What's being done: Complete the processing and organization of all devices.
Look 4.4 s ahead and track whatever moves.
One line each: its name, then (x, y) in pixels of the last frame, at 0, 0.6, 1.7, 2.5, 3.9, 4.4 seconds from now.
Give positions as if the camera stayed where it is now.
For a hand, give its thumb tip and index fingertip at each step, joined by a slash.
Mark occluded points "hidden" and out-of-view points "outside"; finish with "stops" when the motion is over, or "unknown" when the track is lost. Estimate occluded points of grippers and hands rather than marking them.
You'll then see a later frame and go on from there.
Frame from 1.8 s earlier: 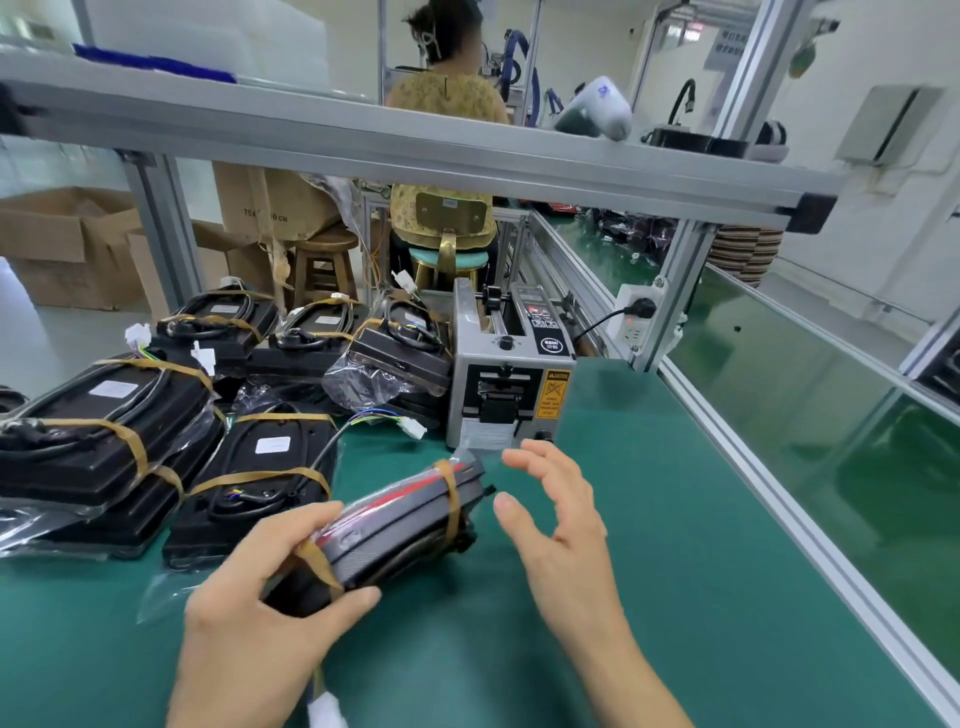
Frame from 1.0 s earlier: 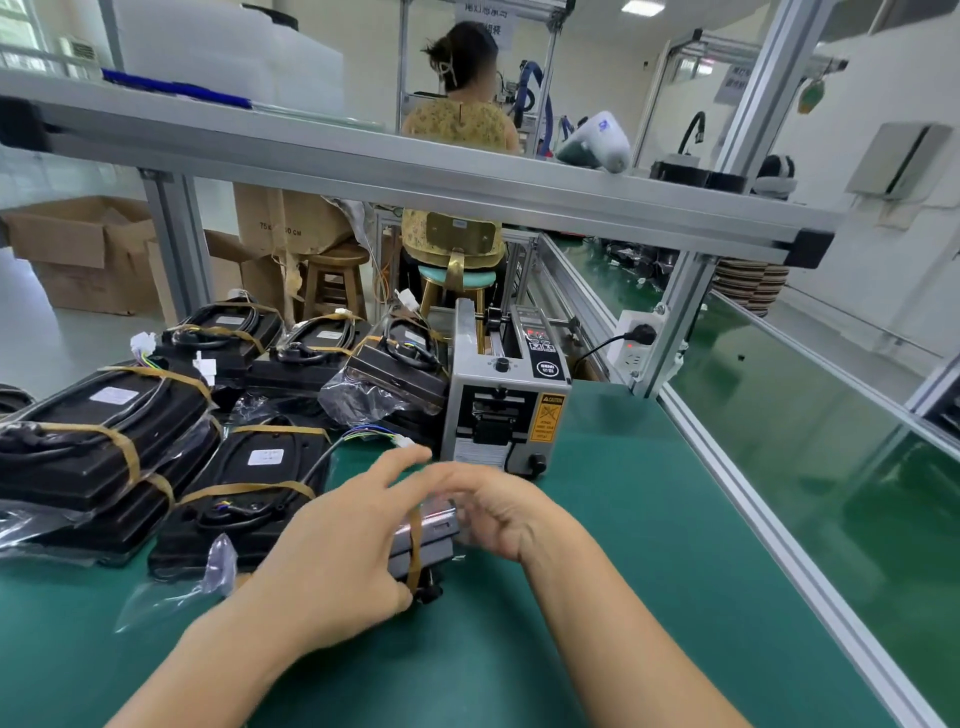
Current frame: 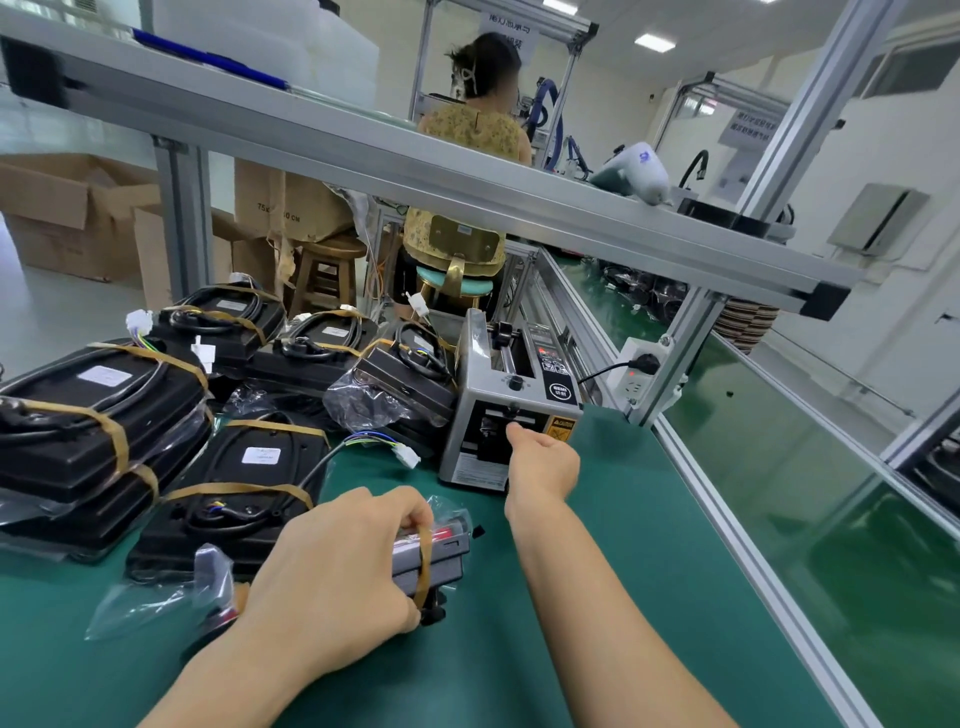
black device with red strip, plastic film and rubber bands: (353, 582) (349, 560) (342, 580) (340, 587) (357, 555) (418, 593)
left hand: (422, 605)/(427, 519) (429, 585)/(441, 467) (425, 590)/(418, 514) (421, 592)/(415, 521) (411, 602)/(445, 486) (353, 725)/(402, 500)
right hand: (510, 424)/(512, 431) (464, 501)/(453, 504) (443, 519)/(439, 536) (449, 516)/(459, 511) (431, 672)/(451, 545) (440, 667)/(470, 497)

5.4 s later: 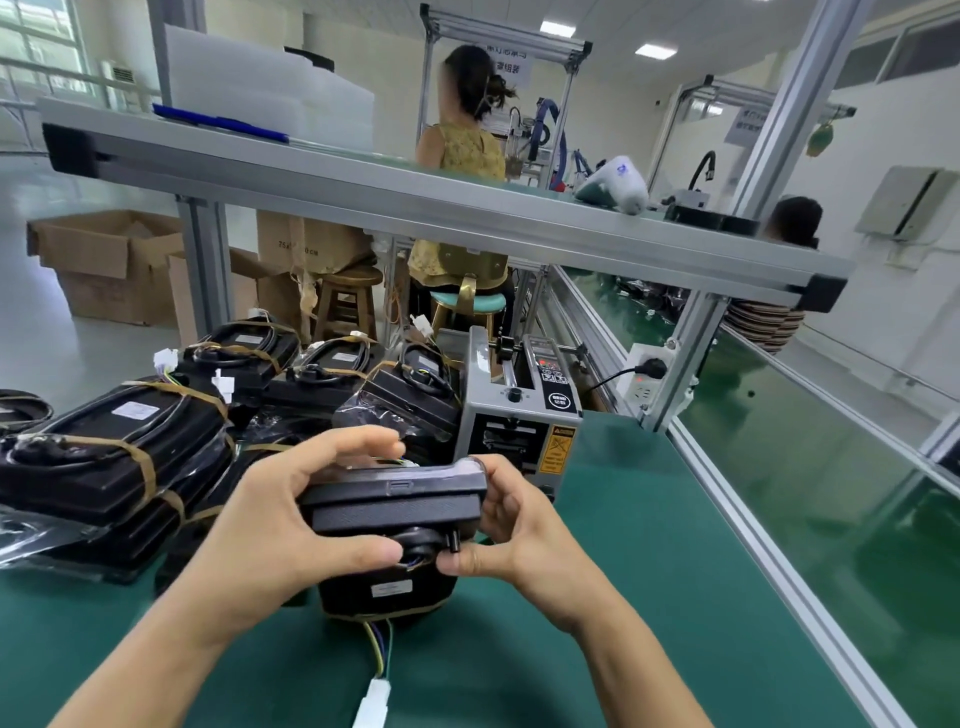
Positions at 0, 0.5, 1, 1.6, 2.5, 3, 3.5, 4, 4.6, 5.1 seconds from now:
black device with red strip, plastic film and rubber bands: (390, 533) (383, 530) (389, 523) (392, 509) stops
left hand: (401, 574)/(406, 450) (383, 575)/(389, 465) (404, 585)/(398, 476) (420, 566)/(404, 473) (420, 566)/(405, 478) (424, 563)/(404, 476) (434, 551)/(413, 474) stops
right hand: (444, 572)/(451, 487) (435, 552)/(433, 468) (441, 555)/(433, 462) (525, 462)/(515, 461) (522, 436)/(521, 443) (511, 435)/(518, 445) (433, 485)/(420, 496) (420, 492)/(413, 503) stops

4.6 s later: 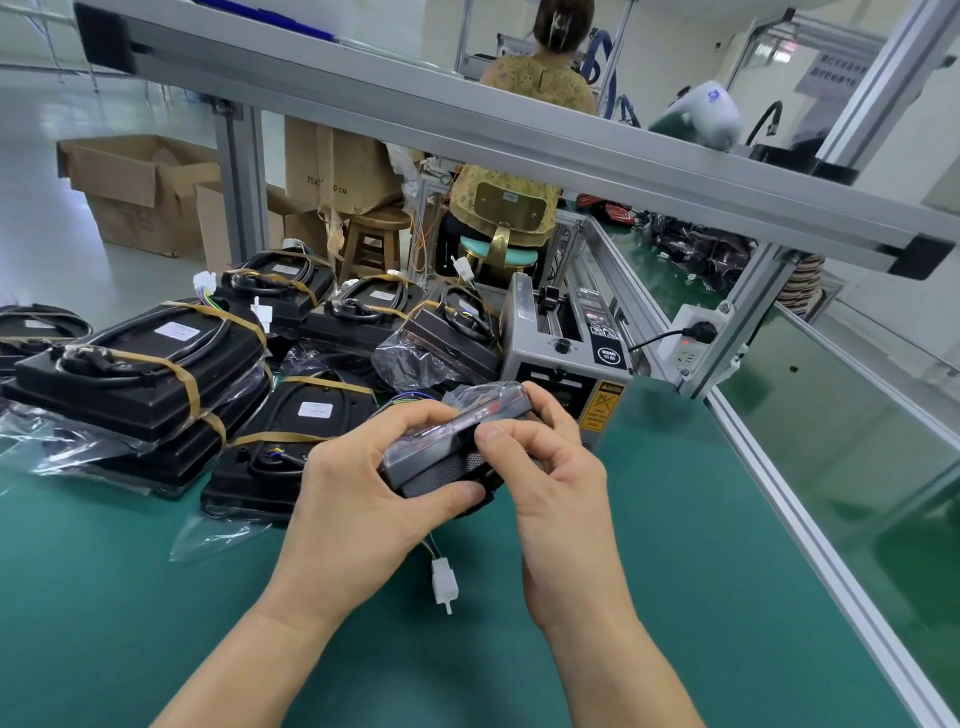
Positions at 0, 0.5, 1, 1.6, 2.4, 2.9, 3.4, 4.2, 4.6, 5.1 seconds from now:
black device with red strip, plastic film and rubber bands: (453, 447) (451, 448) (450, 448) (448, 446) (457, 451) (456, 447) (450, 448) (471, 507) (453, 506) (450, 513)
left hand: (490, 499)/(469, 416) (492, 499)/(472, 415) (497, 495)/(473, 414) (487, 495)/(470, 416) (485, 506)/(471, 426) (485, 512)/(472, 426) (497, 519)/(466, 413) (388, 521)/(397, 441) (423, 574)/(412, 445) (420, 568)/(401, 468)
right hand: (473, 432)/(465, 441) (470, 431)/(462, 440) (468, 433)/(464, 453) (468, 424)/(465, 442) (481, 426)/(517, 393) (433, 459)/(505, 378) (464, 428)/(503, 378) (487, 547)/(485, 435) (462, 539)/(444, 456) (499, 536)/(457, 461)

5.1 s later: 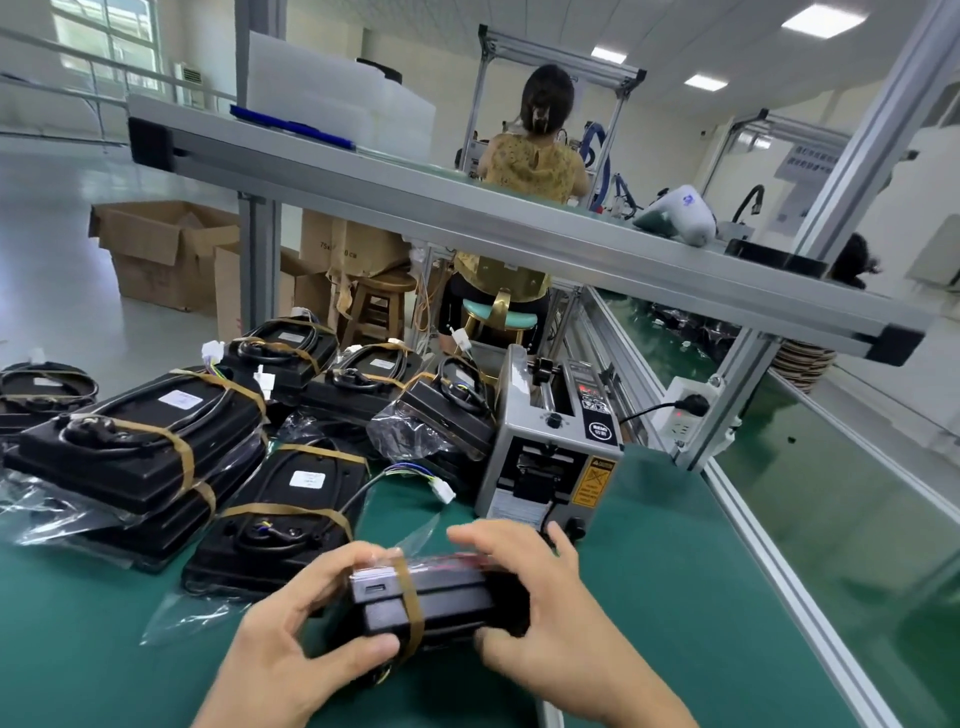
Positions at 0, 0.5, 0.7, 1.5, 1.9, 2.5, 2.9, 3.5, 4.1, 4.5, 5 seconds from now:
black device with red strip, plastic film and rubber bands: (435, 600) (430, 591) (424, 589) (412, 604) (412, 620) (408, 623) (411, 617) (411, 618) (416, 610) (434, 599) (425, 609)
small black tape piece: hidden hidden hidden (463, 576) (388, 645) (374, 641) (376, 630) hidden hidden hidden hidden
left hand: (400, 662)/(388, 550) (391, 668)/(379, 553) (389, 669)/(377, 554) (412, 687)/(394, 576) (424, 679)/(398, 582) (415, 679)/(392, 589) (414, 668)/(394, 591) (418, 686)/(395, 590) (369, 687)/(355, 566) (473, 592)/(483, 519) (473, 559)/(469, 565)
right hand: (485, 626)/(445, 543) (555, 472)/(550, 472) (550, 465)/(555, 472) (453, 578)/(459, 582) (396, 625)/(384, 640) (383, 623)/(372, 627) (380, 624)/(383, 621) (334, 662)/(419, 575) (514, 593)/(526, 541) (495, 582)/(490, 554) (494, 585)/(484, 556)

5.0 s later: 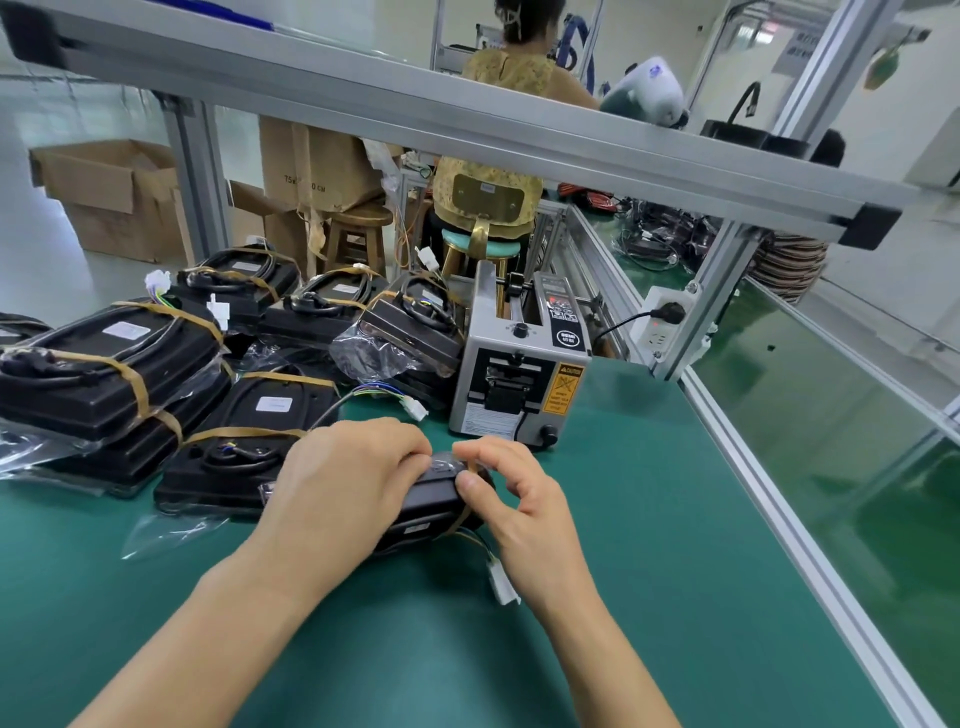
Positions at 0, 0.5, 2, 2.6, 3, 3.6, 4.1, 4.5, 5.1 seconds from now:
small black tape piece: hidden hidden hidden hidden hidden (458, 457) (452, 462) (460, 462) (443, 472)
left hand: (429, 456)/(428, 464) (426, 457)/(415, 472) (444, 509)/(442, 426) (408, 604)/(420, 500) (408, 594)/(418, 494) (425, 512)/(435, 429) (431, 495)/(433, 413) (425, 510)/(430, 437) (428, 496)/(427, 419)
right hand: (457, 482)/(446, 457) (445, 478)/(445, 458) (450, 437)/(461, 464) (525, 383)/(521, 382) (515, 375)/(520, 381) (463, 454)/(446, 462) (456, 456)/(439, 466) (469, 456)/(454, 466) (449, 467)/(437, 477)

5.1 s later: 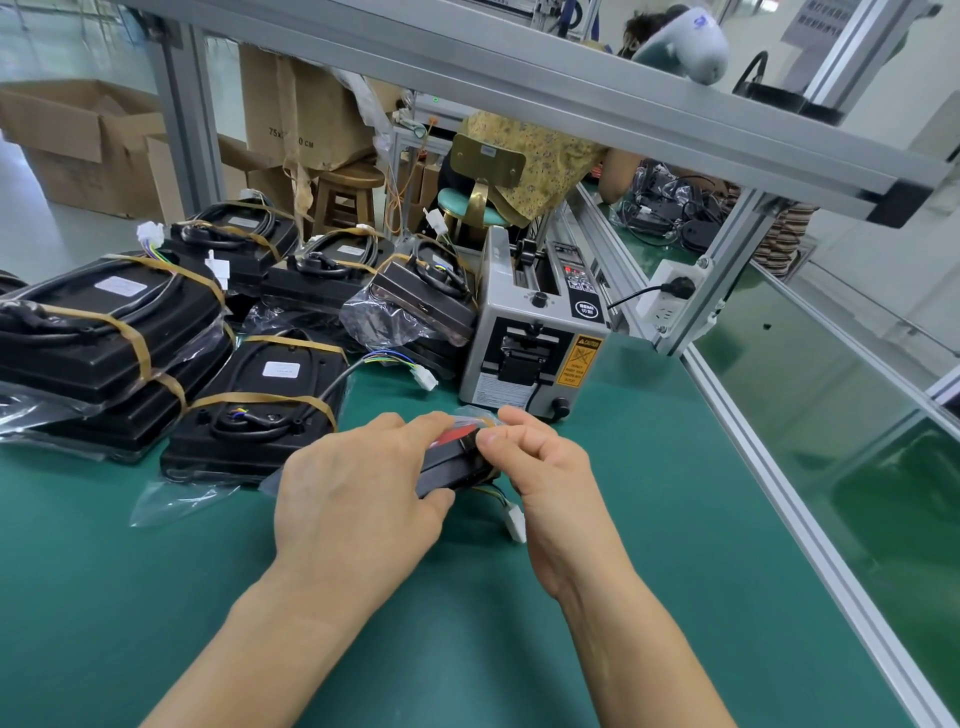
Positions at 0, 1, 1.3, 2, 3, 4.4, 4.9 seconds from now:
left hand: (454, 467)/(452, 389) (451, 468)/(451, 395) (455, 466)/(455, 387) (456, 467)/(454, 388) (460, 480)/(461, 397) (437, 518)/(449, 443) (433, 537)/(443, 457)
right hand: (474, 438)/(463, 448) (470, 442)/(457, 456) (477, 438)/(466, 454) (469, 445)/(459, 463) (490, 441)/(473, 432) (471, 436)/(485, 453) (473, 436)/(485, 452)

